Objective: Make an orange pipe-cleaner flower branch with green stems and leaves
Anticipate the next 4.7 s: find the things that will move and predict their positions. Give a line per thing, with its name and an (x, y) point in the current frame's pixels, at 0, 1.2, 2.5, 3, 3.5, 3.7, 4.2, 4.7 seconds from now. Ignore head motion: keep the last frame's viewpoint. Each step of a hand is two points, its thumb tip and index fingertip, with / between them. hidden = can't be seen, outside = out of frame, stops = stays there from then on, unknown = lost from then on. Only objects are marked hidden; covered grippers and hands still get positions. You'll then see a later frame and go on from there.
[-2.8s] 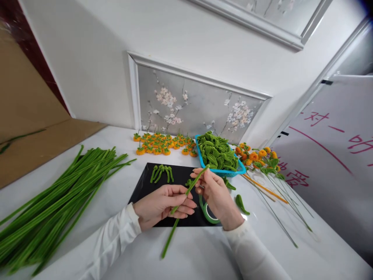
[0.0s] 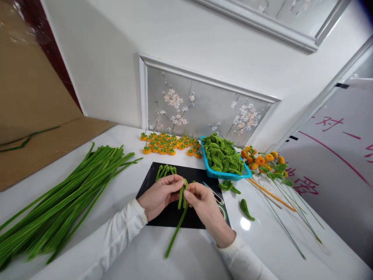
green pipe cleaner: (184, 185) (186, 191) (190, 192) (191, 190) (191, 188) (191, 188) (189, 188) (193, 198)
left hand: (187, 182)/(186, 184) (187, 185)/(186, 187) (189, 195)/(190, 205) (191, 190)/(193, 196) (191, 192)/(194, 186) (190, 191)/(194, 185) (189, 189)/(190, 192) (192, 196)/(190, 201)
right hand: (183, 192)/(184, 197) (188, 194)/(187, 197) (191, 189)/(191, 193) (195, 185)/(197, 195) (196, 187)/(196, 196) (194, 190)/(193, 201) (191, 190)/(189, 192) (195, 190)/(195, 202)

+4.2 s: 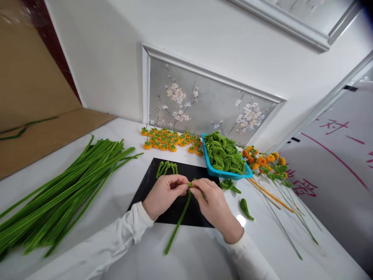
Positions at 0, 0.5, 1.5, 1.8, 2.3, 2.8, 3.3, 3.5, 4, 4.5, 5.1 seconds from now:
green pipe cleaner: (190, 185) (194, 196) (191, 192) (193, 190) (189, 185) (189, 184) (191, 189) (193, 189) (192, 184) (191, 186) (197, 188)
left hand: (191, 186)/(192, 190) (193, 194)/(191, 199) (187, 192)/(188, 199) (189, 191)/(190, 197) (184, 183)/(188, 184) (185, 183)/(190, 187) (188, 189)/(189, 200) (189, 189)/(192, 196) (190, 185)/(193, 186) (189, 187)/(194, 191) (196, 188)/(198, 191)
right hand: (193, 187)/(190, 190) (196, 188)/(196, 200) (193, 187)/(193, 192) (195, 187)/(192, 194) (191, 192)/(186, 193) (194, 193)/(189, 195) (196, 184)/(191, 188) (198, 185)/(194, 189) (199, 185)/(193, 188) (191, 190)/(192, 193) (195, 191)/(196, 190)

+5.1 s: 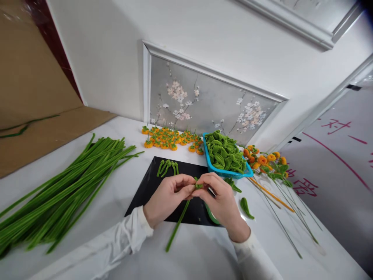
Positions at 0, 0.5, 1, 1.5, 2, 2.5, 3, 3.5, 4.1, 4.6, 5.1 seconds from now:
green pipe cleaner: (198, 187) (192, 191) (198, 182) (195, 194) (196, 191) (197, 191) (196, 193) (198, 196) (197, 191) (196, 195) (200, 194)
left hand: (197, 187)/(199, 189) (198, 189)/(201, 193) (196, 186)/(198, 184) (200, 188)/(200, 190) (201, 188)/(198, 187) (201, 191)/(199, 193) (200, 192)/(200, 192) (200, 196)/(200, 196) (200, 190)/(200, 181) (200, 192)/(197, 188) (199, 190)/(195, 185)
right hand: (195, 190)/(197, 189) (198, 186)/(196, 189) (201, 184)/(196, 182) (203, 185)/(200, 186) (204, 183)/(201, 185) (206, 179)/(201, 186) (203, 187)/(199, 195) (203, 188)/(203, 199) (204, 186)/(201, 184) (205, 188)/(203, 194) (203, 187)/(199, 188)

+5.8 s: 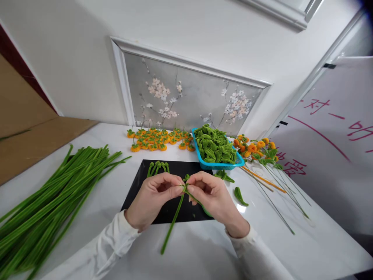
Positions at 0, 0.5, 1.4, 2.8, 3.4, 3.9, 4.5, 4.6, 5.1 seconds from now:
green pipe cleaner: (186, 191) (186, 195) (186, 185) (181, 190) (180, 186) (183, 190) stops
left hand: (184, 189)/(181, 187) (181, 181)/(176, 183) (181, 180)/(179, 194) (178, 176)/(176, 194) (182, 191)/(184, 183) (185, 190)/(180, 179) (188, 193)/(182, 182) (188, 194)/(182, 182) (185, 192)/(182, 181)
right hand: (188, 188)/(187, 187) (191, 189)/(178, 189) (185, 191)/(182, 186) (185, 193)/(183, 194) (180, 193)/(181, 212) (190, 188)/(185, 177) (190, 190)/(182, 192) (190, 190)/(184, 193) (192, 189)/(187, 178)

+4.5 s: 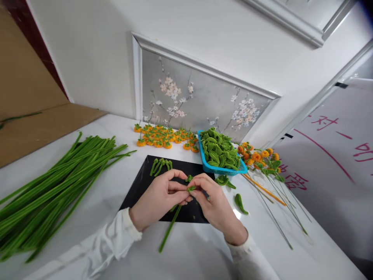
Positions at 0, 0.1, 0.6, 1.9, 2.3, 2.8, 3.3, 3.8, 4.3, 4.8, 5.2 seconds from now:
left hand: (193, 192)/(187, 180) (193, 193)/(187, 181) (190, 191)/(188, 179) (193, 190)/(189, 185) (193, 191)/(194, 190) (193, 189)/(193, 190) (194, 190)/(195, 190) (194, 190)/(190, 191) (188, 184)/(187, 187) (194, 187)/(194, 187) (195, 190)/(197, 189)
right hand: (194, 189)/(187, 191) (194, 190)/(188, 192) (197, 188)/(192, 178) (199, 185)/(193, 179) (195, 187)/(192, 189) (197, 185)/(194, 189) (196, 186)/(194, 188) (197, 187)/(193, 192) (194, 188)/(190, 180) (197, 184)/(190, 183) (198, 187)/(187, 183)

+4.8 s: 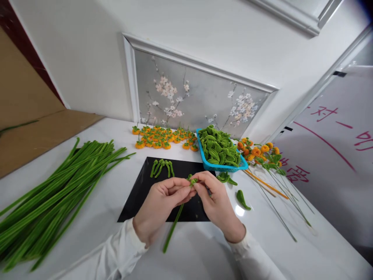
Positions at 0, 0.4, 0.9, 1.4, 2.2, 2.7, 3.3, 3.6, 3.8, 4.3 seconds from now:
green pipe cleaner: (192, 182) (191, 184) (191, 181) (186, 178) (183, 188) (187, 186) (187, 185) (189, 194) stops
left hand: (194, 187)/(194, 187) (195, 190)/(197, 188) (191, 186)/(192, 182) (187, 182)/(186, 175) (183, 180)/(187, 183) (178, 175)/(185, 167) (183, 177)/(184, 176) (185, 178)/(186, 183) (189, 184)/(189, 187) (190, 188)/(190, 189)
right hand: (197, 184)/(190, 183) (198, 186)/(187, 183) (197, 185)/(195, 169) (181, 194)/(179, 200) (188, 196)/(185, 210) (194, 193)/(192, 206) (194, 186)/(185, 200) (193, 188)/(189, 187) (189, 191)/(189, 188) (193, 191)/(188, 191)

